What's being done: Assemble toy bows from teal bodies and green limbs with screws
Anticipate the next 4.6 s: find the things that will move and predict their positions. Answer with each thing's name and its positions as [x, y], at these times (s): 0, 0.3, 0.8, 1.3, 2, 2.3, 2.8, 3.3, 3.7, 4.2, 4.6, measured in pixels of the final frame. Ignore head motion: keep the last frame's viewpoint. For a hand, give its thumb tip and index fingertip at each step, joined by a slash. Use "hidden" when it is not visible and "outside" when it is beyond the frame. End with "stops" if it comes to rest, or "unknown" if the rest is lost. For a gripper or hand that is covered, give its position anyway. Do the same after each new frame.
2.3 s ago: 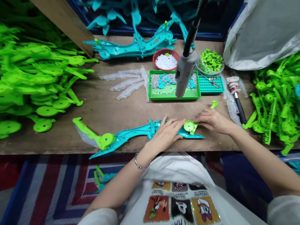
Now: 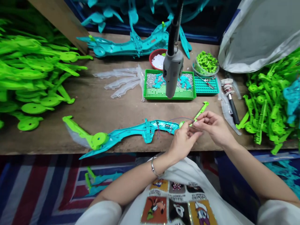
teal toy bow body with green limb: [148, 130] [148, 130] [147, 130] [134, 128] [133, 128] stops
green limb half with wire channel: [198, 115] [198, 115] [196, 118] [185, 126] [184, 127] [183, 127] [186, 125] [186, 125] [187, 124] stops
left hand: [203, 133]/[197, 124] [200, 127]/[191, 117] [198, 140]/[193, 123] [181, 150]/[180, 131] [186, 145]/[185, 129] [186, 145]/[184, 127] [187, 145]/[185, 128] [186, 132]/[181, 123] [182, 129]/[182, 128] [181, 133]/[183, 126] [183, 134]/[187, 126]
right hand: [194, 123]/[198, 120] [200, 125]/[197, 118] [196, 117]/[196, 118] [185, 122]/[186, 125] [184, 124]/[183, 127] [184, 123]/[182, 126] [187, 125]/[182, 125] [187, 125]/[187, 125] [190, 125]/[188, 125] [189, 124]/[190, 124] [195, 119]/[193, 119]

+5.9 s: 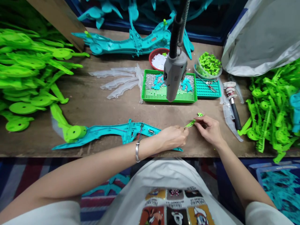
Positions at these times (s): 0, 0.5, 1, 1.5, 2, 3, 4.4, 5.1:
left hand: [182, 136]/[182, 135] [182, 137]/[180, 137] [182, 137]/[180, 137] [182, 136]/[180, 137] [181, 133]/[186, 129] [172, 140]/[175, 136] [169, 142]/[170, 140] [160, 133]/[160, 136]
right hand: [197, 123]/[194, 121] [199, 123]/[195, 121] [197, 122]/[198, 117] [197, 127]/[193, 121] [201, 128]/[198, 123] [187, 133]/[179, 134] [179, 138]/[173, 137] [178, 141]/[173, 138]

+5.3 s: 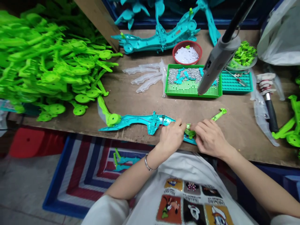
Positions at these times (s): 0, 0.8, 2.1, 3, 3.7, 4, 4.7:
translucent plastic blade insert: [262, 123] [262, 123] [262, 123] [243, 125] [223, 128] [212, 126] [217, 122]
left hand: [182, 128]/[182, 130] [173, 123]/[174, 125] [175, 121]/[175, 121] [180, 134]/[183, 125] [185, 140]/[187, 128] [176, 138]/[178, 124] [202, 137]/[209, 122]
right hand: [198, 135]/[193, 132] [189, 137]/[181, 129] [187, 138]/[180, 129] [242, 131]/[245, 127] [222, 131]/[221, 127] [210, 128]/[210, 125] [210, 121]/[214, 127]

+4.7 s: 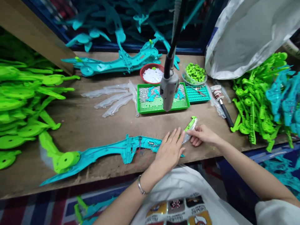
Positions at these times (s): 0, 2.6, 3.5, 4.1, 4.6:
translucent plastic blade insert: [190, 132] [196, 142] [196, 142] [193, 138] [190, 139]
green limb half with wire channel: [187, 129] [188, 137] [188, 137] [187, 135] hidden
left hand: [183, 148]/[185, 132] [178, 162]/[186, 163] [187, 151]/[182, 138] [180, 145]/[176, 133] [179, 144]/[176, 134]

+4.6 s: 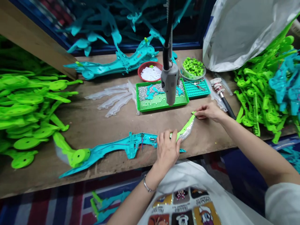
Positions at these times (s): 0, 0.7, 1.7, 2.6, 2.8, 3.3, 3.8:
teal toy bow body with green limb: [131, 144] [131, 144] [129, 142] [128, 143] [128, 142] [122, 135] [120, 137]
translucent plastic blade insert: [187, 133] [188, 133] [180, 142] [164, 138] [165, 135] [159, 127] [158, 124]
green limb cover half: [184, 129] [187, 129] [188, 130] [185, 126] [183, 126] [172, 122] [174, 119]
gray electric screwdriver: [170, 83] [170, 83] [170, 83] [170, 83] [170, 83] [170, 83] [181, 77]
left hand: [180, 140]/[177, 130] [182, 144]/[182, 131] [173, 144]/[173, 139] [173, 137]/[172, 136] [171, 137]/[170, 135] [160, 129]/[159, 123] [174, 142]/[168, 125]
right hand: [193, 115]/[196, 112] [196, 113]/[198, 113] [186, 129]/[189, 124] [173, 140]/[176, 135] [168, 140]/[171, 137] [176, 112]/[183, 100] [170, 96]/[171, 83]

